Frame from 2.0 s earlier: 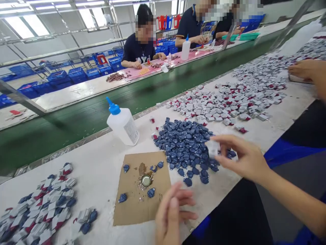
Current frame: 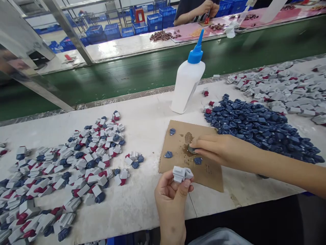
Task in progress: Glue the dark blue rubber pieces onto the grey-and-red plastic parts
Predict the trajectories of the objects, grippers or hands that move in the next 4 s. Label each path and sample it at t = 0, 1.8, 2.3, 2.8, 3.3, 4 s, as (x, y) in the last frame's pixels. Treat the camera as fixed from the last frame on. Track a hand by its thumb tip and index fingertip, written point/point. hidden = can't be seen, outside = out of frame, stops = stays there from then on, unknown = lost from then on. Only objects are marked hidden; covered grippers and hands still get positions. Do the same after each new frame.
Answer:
grey-and-red plastic part: (182, 174) (118, 187) stops
dark blue rubber piece: (192, 150) (127, 186) stops
grey-and-red plastic part: hidden outside (202, 168) (202, 177) (179, 177) (182, 179)
left hand: (191, 175)/(182, 171) (237, 172)/(231, 168) (198, 164)/(201, 162) (214, 178)/(201, 165) (189, 175)/(167, 164) (194, 178)/(176, 168)
right hand: (198, 149)/(192, 150) (311, 163)/(304, 151) (252, 160)/(245, 149) (241, 153)/(235, 157) unknown

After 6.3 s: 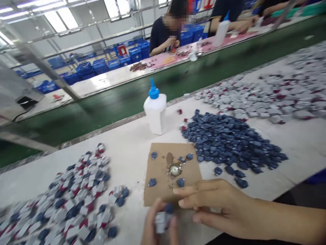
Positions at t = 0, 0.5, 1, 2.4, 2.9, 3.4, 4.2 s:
grey-and-red plastic part: (162, 221) hidden hidden (121, 221) stops
dark blue rubber piece: (169, 208) hidden hidden (126, 209) stops
grey-and-red plastic part: hidden (292, 112) (290, 115) (160, 208) (160, 206) (167, 213) (170, 214)
dark blue rubber piece: hidden hidden hidden (201, 177) hidden hidden (178, 204)
right hand: (196, 210)/(182, 205) (312, 117)/(299, 104) (296, 118)/(296, 114) (204, 179)/(189, 172) (182, 171)/(176, 173) (186, 167)/(182, 174) (181, 206)/(176, 214)

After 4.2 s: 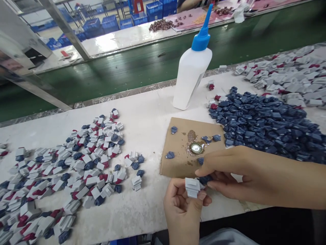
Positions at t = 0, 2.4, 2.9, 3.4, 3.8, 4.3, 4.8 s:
grey-and-red plastic part: hidden outside (270, 181) (223, 179) (204, 191) (193, 187) (195, 186)
dark blue rubber piece: hidden hidden (296, 164) (249, 159) (250, 163) (195, 149) (212, 176)
left hand: (205, 186)/(195, 189) (318, 184)/(291, 167) (296, 183)/(262, 179) (227, 181)/(224, 172) (222, 196)/(201, 181) (204, 189)/(192, 182) (207, 188)/(195, 180)
right hand: (210, 181)/(201, 188) outside (307, 166)/(291, 152) (255, 160)/(244, 156) (249, 161)/(244, 164) (205, 147)/(194, 147) (216, 182)/(203, 174)

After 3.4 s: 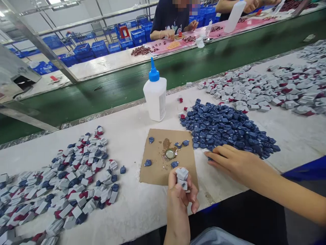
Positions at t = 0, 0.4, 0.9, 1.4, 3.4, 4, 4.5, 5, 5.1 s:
grey-and-red plastic part: (182, 178) (169, 189) (163, 188) (162, 186) hidden hidden hidden hidden hidden
dark blue rubber piece: (210, 159) (213, 162) (169, 155) (171, 176) hidden hidden hidden hidden hidden
grey-and-red plastic part: hidden hidden hidden hidden (251, 147) (179, 173) (162, 177) (156, 180) (159, 177)
dark blue rubber piece: hidden hidden hidden hidden hidden (217, 153) (201, 164) (183, 176) (185, 181)
left hand: (182, 178)/(185, 172) (179, 191)/(168, 182) (169, 188)/(163, 184) (168, 186)/(164, 182) (219, 162)/(219, 159) (185, 175)/(178, 170) (165, 179)/(164, 177) (158, 180)/(157, 179) (162, 178)/(160, 177)
right hand: (213, 159)/(208, 156) (212, 160)/(209, 163) (175, 153)/(169, 154) (172, 179)/(167, 175) (261, 142)/(236, 136) (217, 154)/(213, 149) (211, 160)/(200, 161) (192, 165)/(185, 164) (190, 183)/(184, 174)

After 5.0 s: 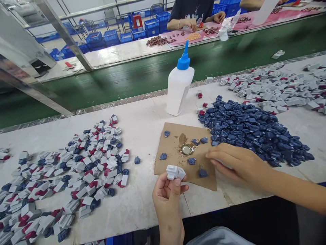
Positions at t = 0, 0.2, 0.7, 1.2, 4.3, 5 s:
grey-and-red plastic part: (175, 173) (179, 170) (182, 169) (180, 171) hidden hidden
dark blue rubber piece: (203, 173) (205, 177) (198, 168) (192, 157) hidden hidden
right hand: (213, 162)/(206, 160) (210, 180)/(203, 171) (208, 164)/(195, 160) (195, 158)/(186, 155) (243, 158)/(228, 155) (249, 157)/(236, 151)

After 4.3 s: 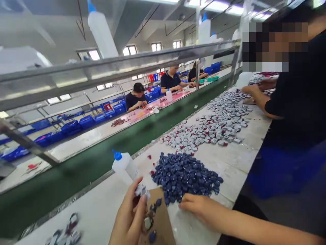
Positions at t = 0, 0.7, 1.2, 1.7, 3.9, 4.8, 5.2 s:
dark blue rubber piece: hidden (186, 207) (160, 224) hidden hidden hidden hidden
pile of assembled grey, red and blue parts: (64, 235) (64, 235) (64, 235) (64, 235) outside hidden hidden
right hand: (190, 210)/(181, 211) (186, 209)/(180, 207) (163, 224)/(155, 224) (149, 228)/(144, 232) unknown

